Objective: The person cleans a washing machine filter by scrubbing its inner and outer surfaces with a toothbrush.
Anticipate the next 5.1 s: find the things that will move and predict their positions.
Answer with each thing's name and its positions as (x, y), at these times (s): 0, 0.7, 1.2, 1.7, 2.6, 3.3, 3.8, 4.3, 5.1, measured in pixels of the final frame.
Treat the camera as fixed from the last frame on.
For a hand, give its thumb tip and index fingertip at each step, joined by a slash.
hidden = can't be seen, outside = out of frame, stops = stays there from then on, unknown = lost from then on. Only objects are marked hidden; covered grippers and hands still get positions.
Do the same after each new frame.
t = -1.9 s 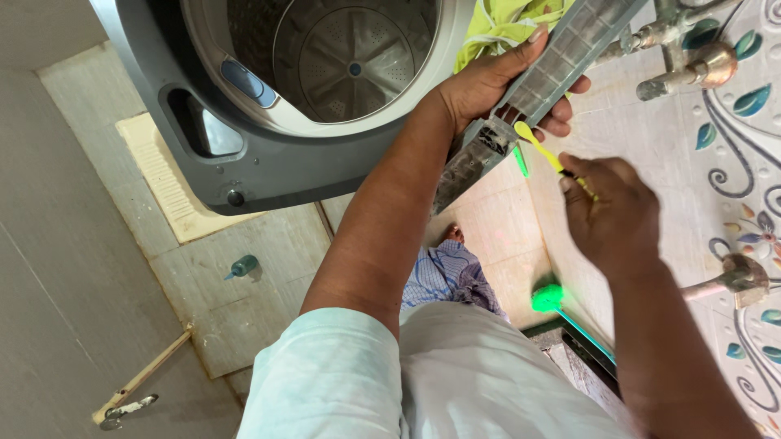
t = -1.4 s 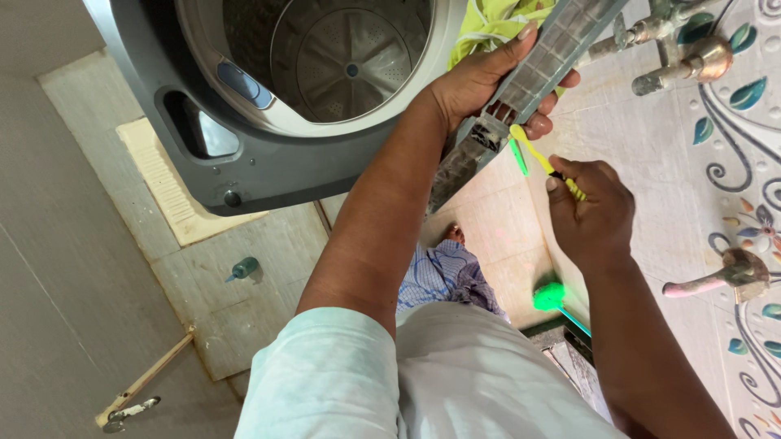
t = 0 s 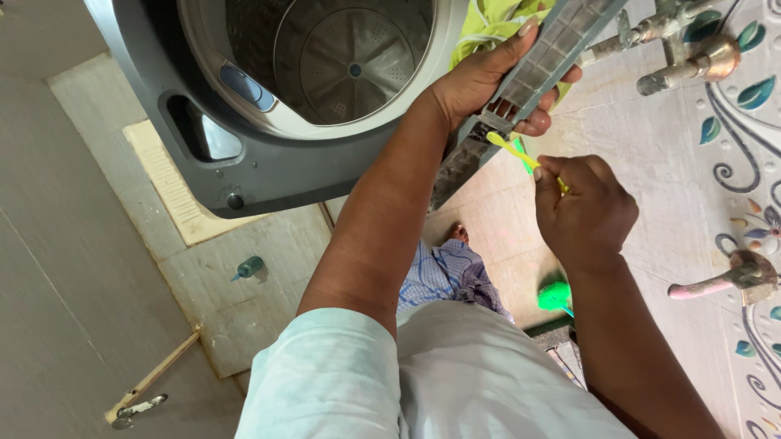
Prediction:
grey hinged washing machine filter: (519, 95) (525, 98) (520, 98) (485, 122) (513, 99) (512, 99) (512, 99) (515, 101) (510, 97)
yellow toothbrush: (528, 161) (539, 167) (512, 130) (480, 128) (519, 142) (537, 142) (516, 139) (532, 146) (541, 123)
left hand: (531, 21)/(580, 75) (546, 32)/(584, 83) (540, 38)/(573, 82) (541, 40)/(564, 55) (529, 22)/(582, 74) (534, 23)/(575, 72) (529, 26)/(576, 72) (527, 33)/(574, 73) (523, 29)/(565, 58)
right hand: (544, 172)/(548, 171) (557, 172)/(561, 176) (541, 113)/(551, 116) (512, 121)/(511, 116) (533, 151)/(541, 157) (548, 145)/(558, 153) (526, 149)/(539, 155) (548, 151)/(556, 150) (546, 155)/(560, 121)

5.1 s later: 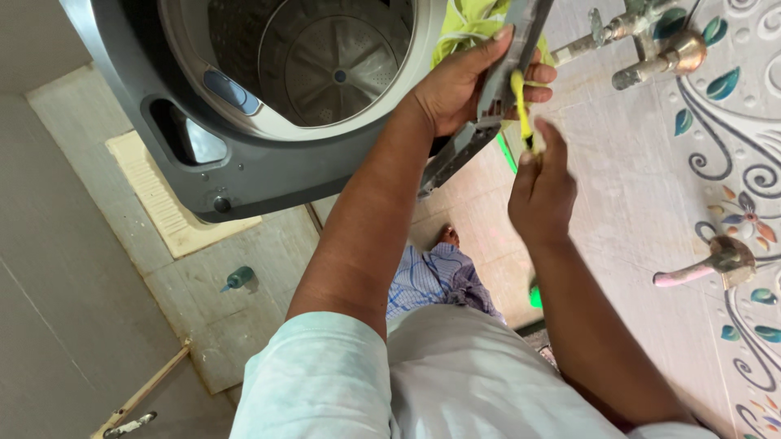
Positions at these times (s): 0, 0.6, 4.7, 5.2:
yellow toothbrush: (525, 122) (584, 81) hidden hidden
left hand: (501, 32)/(545, 58) (517, 35)/(557, 65) (529, 34)/(574, 76) (529, 28)/(572, 73)
right hand: (531, 153)/(543, 120) (618, 95)/(623, 93) unknown

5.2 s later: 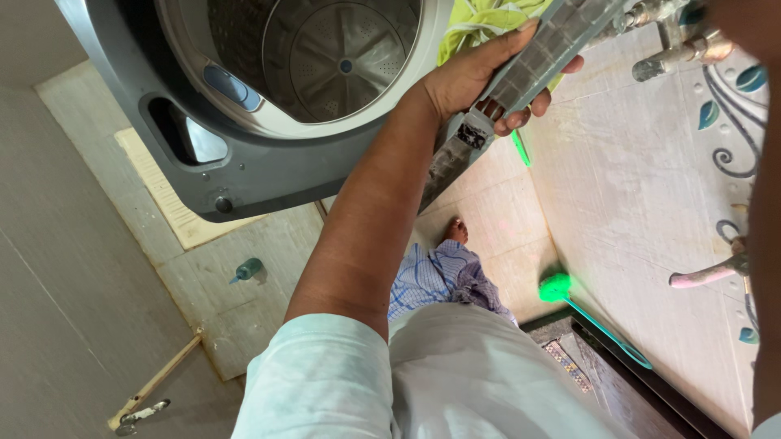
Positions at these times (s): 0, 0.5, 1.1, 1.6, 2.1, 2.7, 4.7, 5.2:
grey hinged washing machine filter: (505, 96) (508, 93) (528, 77) (523, 76) (504, 101) (503, 104) hidden hidden
yellow toothbrush: hidden hidden (578, 73) (621, 31) (607, 77) (652, 7) hidden hidden
left hand: (532, 18)/(578, 65) (538, 53)/(569, 57) (539, 102)/(562, 42) (529, 98)/(562, 60) (528, 48)/(563, 53) (521, 34)/(573, 61) unknown

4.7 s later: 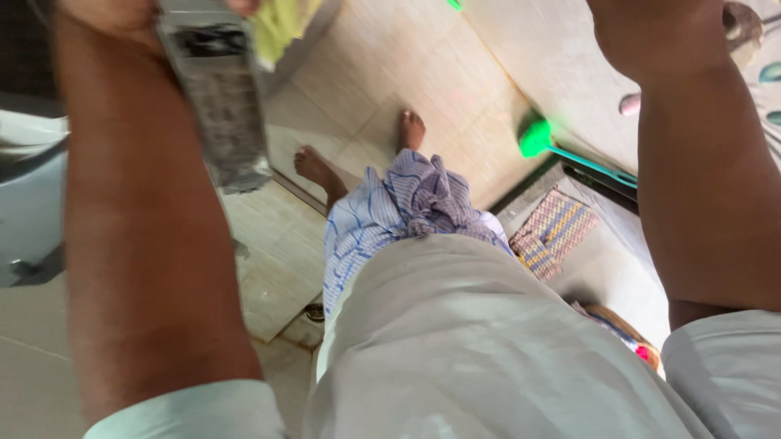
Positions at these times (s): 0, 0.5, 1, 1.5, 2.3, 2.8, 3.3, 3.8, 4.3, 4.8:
grey hinged washing machine filter: hidden hidden (395, 66) (492, 86) (483, 93) (477, 100) (477, 101) (473, 98) stops
yellow toothbrush: hidden hidden (547, 7) (544, 64) (590, 27) (526, 51) (524, 42) (513, 55) (528, 67) (525, 61)

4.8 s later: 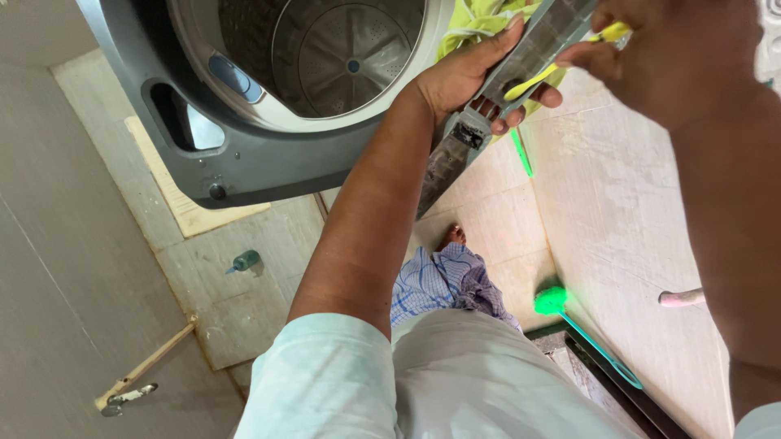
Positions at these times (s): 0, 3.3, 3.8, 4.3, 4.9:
grey hinged washing machine filter: (495, 99) (496, 95) (493, 97) (493, 95) (543, 97)
yellow toothbrush: (554, 68) hidden hidden hidden (633, 90)
left hand: (515, 19)/(562, 56) (511, 15)/(563, 66) (509, 15)/(564, 62) (508, 16)/(559, 60) (569, 120)/(544, 102)

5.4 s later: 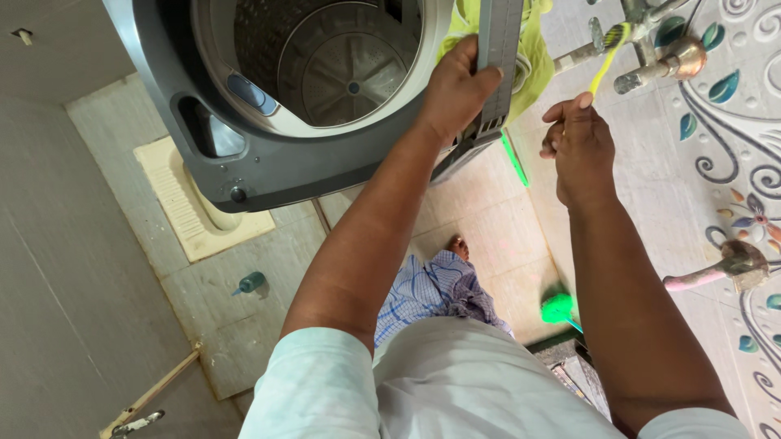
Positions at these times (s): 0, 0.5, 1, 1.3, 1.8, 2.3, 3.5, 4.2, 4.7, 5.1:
grey hinged washing machine filter: (494, 98) (479, 93) (466, 101) (467, 105) (467, 105) (467, 106) (463, 103) (467, 105) (470, 101) (470, 99)
yellow toothbrush: (602, 71) (545, 56) (485, 44) (498, 13) (506, 18) (507, 21) (528, 22) (534, 38) (482, 96) (482, 109)
left hand: (501, 67)/(504, 58) (470, 24)/(499, 32) (449, 11)/(499, 44) (455, 13)/(505, 46) (456, 8)/(513, 34) (461, 11)/(508, 53) (457, 15)/(501, 55) (460, 10)/(509, 43) (462, 11)/(514, 26) (460, 9)/(515, 19)
right hand: (588, 89)/(550, 115) (555, 81)/(546, 66) (524, 73)/(503, 57) (544, 51)/(513, 34) (548, 51)/(522, 33) (554, 43)/(525, 25) (547, 29)/(557, 35) (540, 37)/(555, 46) (500, 80)/(520, 79) (496, 95)/(525, 94)

